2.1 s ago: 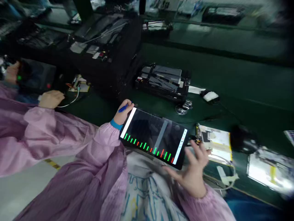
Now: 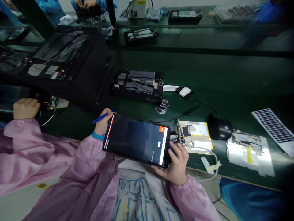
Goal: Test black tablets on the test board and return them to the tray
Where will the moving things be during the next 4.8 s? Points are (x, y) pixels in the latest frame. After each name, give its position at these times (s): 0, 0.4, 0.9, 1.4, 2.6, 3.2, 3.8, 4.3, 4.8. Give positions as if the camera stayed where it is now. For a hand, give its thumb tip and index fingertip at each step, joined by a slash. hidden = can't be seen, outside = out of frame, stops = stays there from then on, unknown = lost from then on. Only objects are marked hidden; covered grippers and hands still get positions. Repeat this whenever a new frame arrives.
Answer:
black tablet: (136, 141) (137, 139) (137, 139) (136, 139) (136, 139) (136, 138) (135, 142) (141, 141) (142, 138)
blue pen: (103, 117) (103, 116) (103, 116) (102, 116) (102, 116) (102, 115) (93, 125) (94, 152) (114, 150)
white USB cable: (215, 157) (215, 157) (215, 157) (215, 157) (191, 145) (184, 141) (197, 149) (217, 161) (217, 161)
left hand: (113, 114)/(109, 114) (113, 113)/(109, 114) (114, 113)/(110, 114) (113, 113)/(109, 114) (113, 113)/(108, 114) (112, 113)/(108, 113) (106, 118)/(99, 120) (106, 148)/(98, 155) unknown
right hand: (152, 163)/(168, 149) (155, 163)/(159, 159) (156, 162)/(158, 161) (175, 155)/(181, 149) (184, 137)/(178, 136) (186, 138)/(185, 138) (184, 139)/(184, 136) (181, 154)/(168, 147) (157, 146)/(154, 140)

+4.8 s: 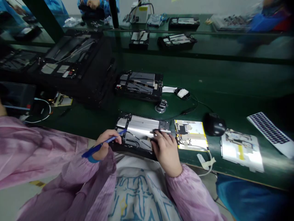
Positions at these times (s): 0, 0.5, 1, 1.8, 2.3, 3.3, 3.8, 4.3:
black tablet: (142, 135) (142, 135) (142, 135) (141, 137) (146, 111) (139, 60) (131, 59) (131, 59)
black tablet: (139, 83) (139, 83) (139, 83) (139, 83) (139, 83) (139, 83) (142, 134) (138, 144)
blue pen: (117, 144) (136, 141) (145, 148) (117, 133) (96, 118) (109, 120) (92, 135) (105, 140)
right hand: (156, 142)/(154, 137) (169, 116)/(165, 120) (161, 118)/(161, 119) (158, 144)/(160, 134) (182, 118)/(187, 107) (148, 69)/(150, 73) (163, 113)/(166, 112) (149, 146)/(155, 132)

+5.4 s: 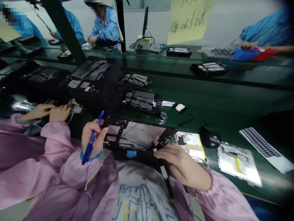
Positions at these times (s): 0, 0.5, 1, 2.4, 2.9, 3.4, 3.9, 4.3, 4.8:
black tablet: (138, 139) (140, 142) (143, 145) (149, 141) stops
blue pen: (93, 137) (102, 138) (109, 138) (180, 133) (178, 139) (178, 140) (179, 140) (179, 141) (182, 138)

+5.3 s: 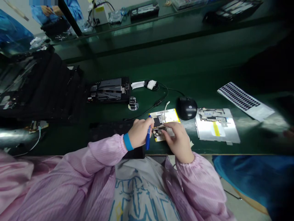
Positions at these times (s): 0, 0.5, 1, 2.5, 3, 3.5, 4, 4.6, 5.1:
black tablet: (117, 139) (117, 139) (117, 139) (113, 144) (115, 143) (112, 145) (113, 145) (107, 150) (109, 148)
blue pen: (149, 132) (144, 134) (144, 134) (74, 134) (77, 129) (78, 131) (82, 132) (74, 134) (75, 134)
left hand: (150, 130)/(153, 129) (144, 131)/(147, 130) (145, 132)/(147, 130) (86, 128)/(82, 128) (86, 124)/(84, 125) (86, 126)/(85, 127) (89, 127)/(87, 129) (78, 127)/(80, 131) (83, 128)/(81, 130)
right hand: (163, 131)/(162, 127) (160, 135)/(156, 129) (160, 135)/(155, 129) (153, 126)/(158, 116) (140, 134)/(144, 122) (116, 153)/(119, 134) (110, 162)/(100, 155) (87, 129)/(88, 130) (118, 143)/(119, 143)

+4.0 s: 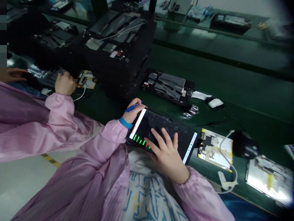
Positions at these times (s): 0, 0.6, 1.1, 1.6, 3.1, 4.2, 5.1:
left hand: (145, 105)/(139, 106) (140, 101)/(136, 105) (145, 104)/(137, 104) (145, 104)/(138, 104) (145, 107)/(140, 103) (144, 100)/(139, 104) (145, 99)/(139, 104)
right hand: (150, 150)/(145, 139) (144, 107)/(143, 108) (209, 143)/(209, 144) (233, 177)/(241, 174) (278, 119)/(260, 118) (166, 149)/(160, 145) (182, 152)/(195, 138)

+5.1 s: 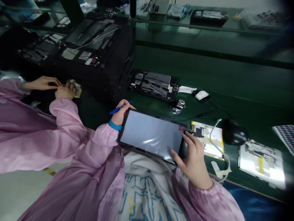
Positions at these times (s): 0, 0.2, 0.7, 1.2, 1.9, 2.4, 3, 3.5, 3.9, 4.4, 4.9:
black tablet: (153, 136) (153, 136) (154, 136) (154, 136) (154, 135) (153, 134) (153, 134) (151, 137) (152, 133) (152, 130) (152, 129)
blue pen: (120, 108) (120, 108) (121, 108) (121, 107) (121, 108) (122, 108) (121, 109) (120, 108) (120, 105) (124, 103) (125, 103)
white USB cable: (214, 142) (214, 142) (214, 142) (214, 142) (214, 142) (214, 142) (214, 142) (214, 142) (221, 117) (235, 153) (235, 153)
left hand: (130, 102)/(127, 107) (130, 102)/(127, 107) (131, 102)/(127, 106) (131, 101)/(127, 105) (131, 103)/(128, 106) (132, 103)/(128, 107) (132, 104)/(128, 107) (131, 104)/(127, 106) (132, 105)/(126, 104) (136, 103)/(126, 101) (137, 102)/(127, 100)
right hand: (172, 149)/(182, 134) (173, 149)/(184, 133) (174, 154)/(184, 134) (178, 155)/(186, 136) (151, 157)/(149, 149) (150, 154)/(147, 148) (151, 154)/(149, 150) (182, 133)/(190, 124) (216, 119)/(214, 121) (200, 143)/(193, 148) (194, 141)/(190, 148)

